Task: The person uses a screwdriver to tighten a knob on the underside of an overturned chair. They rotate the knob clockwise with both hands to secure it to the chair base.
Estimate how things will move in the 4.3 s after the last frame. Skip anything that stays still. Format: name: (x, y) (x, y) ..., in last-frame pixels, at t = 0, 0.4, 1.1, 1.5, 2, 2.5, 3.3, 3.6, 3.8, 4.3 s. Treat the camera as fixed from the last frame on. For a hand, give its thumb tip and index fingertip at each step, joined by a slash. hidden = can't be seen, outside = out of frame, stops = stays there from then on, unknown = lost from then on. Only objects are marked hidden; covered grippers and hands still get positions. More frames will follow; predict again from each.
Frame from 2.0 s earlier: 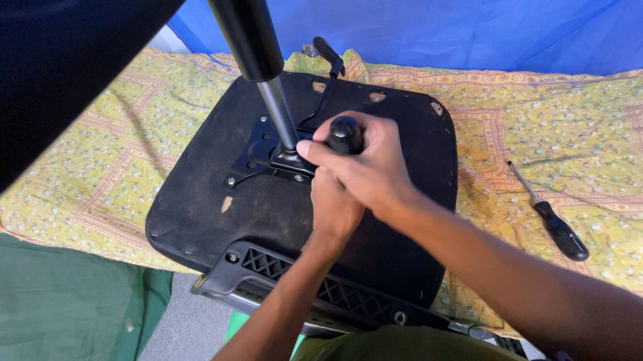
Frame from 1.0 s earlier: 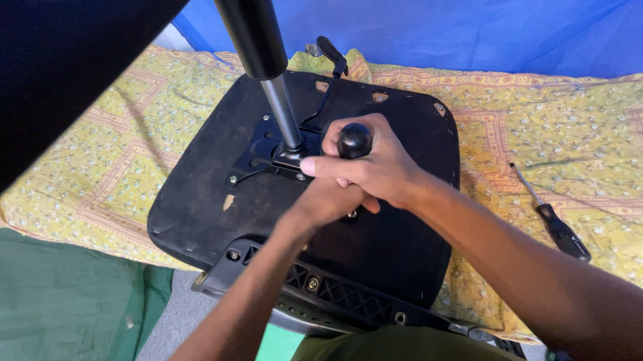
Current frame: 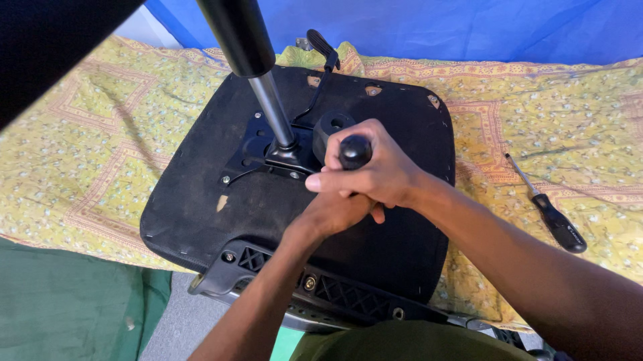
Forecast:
black office chair: (296, 171) (296, 171) (296, 171) (296, 171) (296, 171) (296, 171) (296, 171) (296, 171) (296, 171) (319, 185)
screwdriver with ribbed black handle: (354, 165) (342, 141) (403, 160) (407, 232) (393, 211) (455, 212) (447, 228) (451, 226) (446, 217) (473, 221)
left hand: (375, 191)/(380, 197) (366, 157)/(357, 150) (358, 222)/(359, 194) (344, 211)/(350, 202) (357, 214)/(352, 199) (383, 197)/(381, 188) (423, 214)/(414, 195) (420, 215)/(399, 184) (429, 206)/(401, 170) (322, 206)/(310, 185)
right hand: (316, 184)/(345, 182) (325, 131)/(329, 92) (369, 124)/(369, 112) (349, 209)/(365, 217) (365, 208)/(362, 202) (412, 179)/(419, 182) (412, 198)/(423, 199) (405, 198)/(420, 200) (404, 184)/(409, 180) (421, 185)/(445, 157)

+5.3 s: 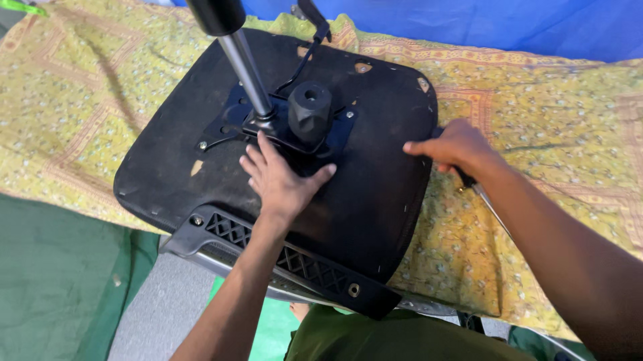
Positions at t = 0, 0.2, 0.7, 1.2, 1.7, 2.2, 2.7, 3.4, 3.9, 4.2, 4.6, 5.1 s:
black office chair: (279, 150) (280, 146) (278, 149) (280, 145) (299, 157) stops
screwdriver with ribbed black handle: (467, 180) (458, 138) (461, 127) (481, 126) (434, 56) (390, 66) (388, 63) (385, 63) (386, 67) (388, 57) (392, 57) (393, 57)
left hand: (334, 171)/(258, 133) (343, 139)/(278, 101) (323, 127)/(283, 93) (323, 126)/(286, 89) (366, 72)/(356, 42) (391, 93)/(383, 73) (390, 86)/(390, 79) (386, 83)/(376, 76) (386, 86)/(374, 73) (404, 73)/(398, 76) (414, 75)/(384, 82) (405, 68)/(393, 73)
right hand: (410, 149)/(439, 156) (410, 104)/(429, 91) (416, 99)/(430, 99) (427, 105)/(442, 100) (428, 31)/(428, 2) (379, 53)/(378, 15) (378, 49)/(384, 11) (376, 50)/(380, 14) (388, 58)/(379, 30) (392, 53)/(383, 28) (368, 40)/(390, 29) (369, 24)/(387, 20)

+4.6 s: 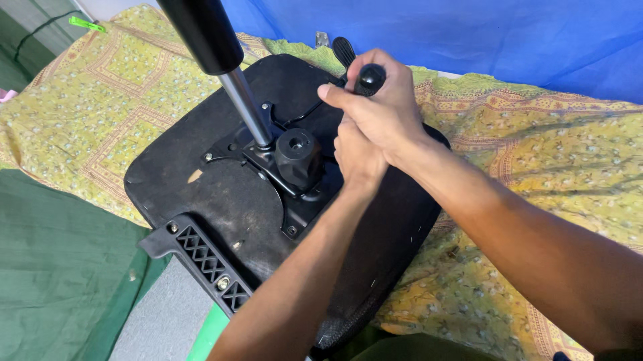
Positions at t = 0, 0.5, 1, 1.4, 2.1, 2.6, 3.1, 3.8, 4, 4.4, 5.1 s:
screwdriver with ribbed black handle: (364, 105) (362, 106) (363, 110) (358, 104) (360, 111) (360, 110) (357, 107) (360, 113) (356, 110) (360, 116) (353, 115)
left hand: (391, 122)/(367, 124) (380, 116)/(373, 117) (382, 118)/(376, 112) (380, 117)/(365, 118) (372, 115)/(365, 121) (380, 127)/(376, 124) (377, 113)/(367, 121) (379, 116)/(370, 120) (381, 120)/(360, 110) (378, 124)/(368, 141) (377, 127)/(372, 136)
right hand: (329, 92)/(352, 84) (329, 79)/(347, 76) (329, 86)/(356, 80) (321, 86)/(338, 80) (322, 84)/(342, 99) (328, 77)/(348, 84) (319, 87)/(338, 86) (328, 94)/(346, 91) (310, 100)/(338, 95) (331, 117)/(354, 100) (315, 110)/(340, 104)

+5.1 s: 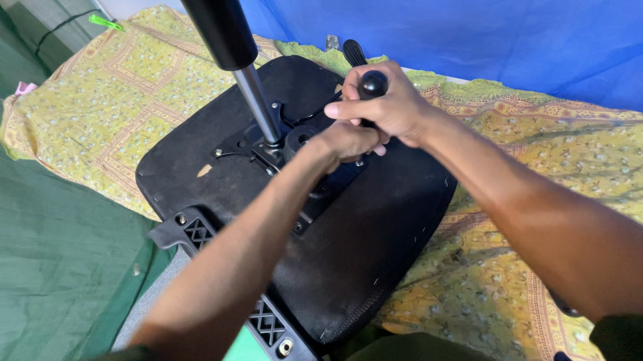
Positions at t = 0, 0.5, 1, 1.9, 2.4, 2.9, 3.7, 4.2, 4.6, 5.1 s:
left hand: (389, 131)/(383, 140) (385, 118)/(355, 112) (393, 120)/(384, 134) (383, 123)/(383, 126) (392, 132)/(390, 138) (390, 118)/(377, 118) (389, 120)/(374, 117) (386, 113)/(381, 107) (385, 116)/(385, 122) (388, 110)/(368, 108)
right hand: (331, 111)/(356, 106) (337, 97)/(357, 84) (361, 104)/(376, 96) (352, 90)/(368, 88) (360, 97)/(366, 100) (338, 91)/(367, 105) (334, 96)/(364, 102) (344, 100)/(354, 97) (344, 93)/(354, 99) (346, 86)/(366, 88)

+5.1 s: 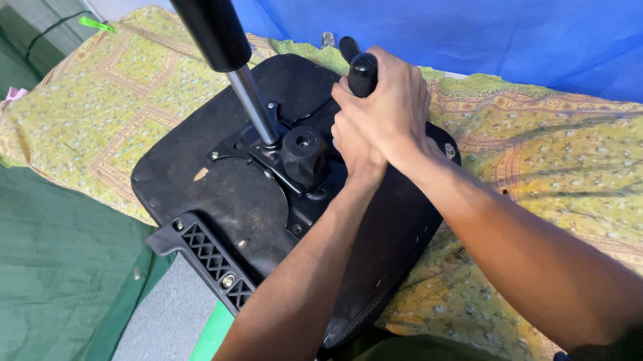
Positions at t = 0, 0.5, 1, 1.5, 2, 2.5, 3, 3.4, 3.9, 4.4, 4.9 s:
screwdriver with ribbed black handle: (362, 104) (375, 111) (368, 109) (365, 108) (372, 110) (373, 111) (364, 106) (373, 112) (365, 107) (372, 107) (372, 105)
left hand: (388, 106)/(367, 105) (388, 121)/(395, 121) (389, 118)/(389, 118) (391, 111)/(377, 119) (392, 119)/(392, 123) (390, 121)/(392, 123) (393, 110)/(370, 110) (389, 122)/(389, 128) (387, 115)/(376, 124) (395, 113)/(383, 123) (384, 120)/(387, 122)
right hand: (344, 83)/(364, 84) (363, 97)/(361, 102) (353, 87)/(358, 91) (339, 84)/(364, 87) (349, 96)/(355, 99) (344, 93)/(356, 99) (337, 93)/(357, 86) (349, 92)/(362, 106) (334, 76)/(351, 91) (344, 77)/(358, 80) (343, 80)/(355, 92)

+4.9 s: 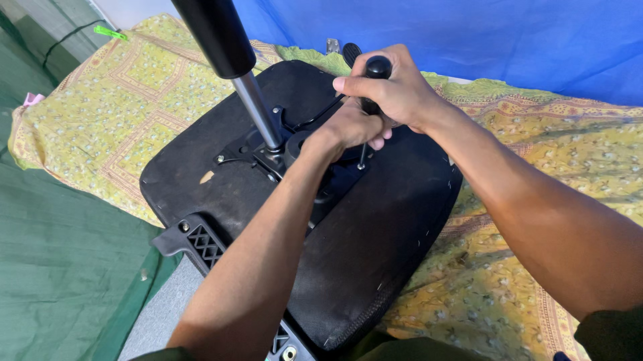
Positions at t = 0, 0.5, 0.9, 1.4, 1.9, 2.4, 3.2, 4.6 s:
left hand: (383, 123)/(386, 126) (391, 121)/(378, 128) (386, 114)/(381, 129) (386, 120)/(383, 129) (389, 113)/(372, 120) (384, 115)/(380, 127) (388, 117)/(381, 121) (381, 118)/(383, 127)
right hand: (342, 84)/(353, 96) (344, 65)/(363, 86) (339, 71)/(355, 86) (335, 82)/(352, 99) (329, 83)/(354, 92) (341, 87)/(352, 96) (336, 77)/(352, 91) (336, 88)/(347, 99)

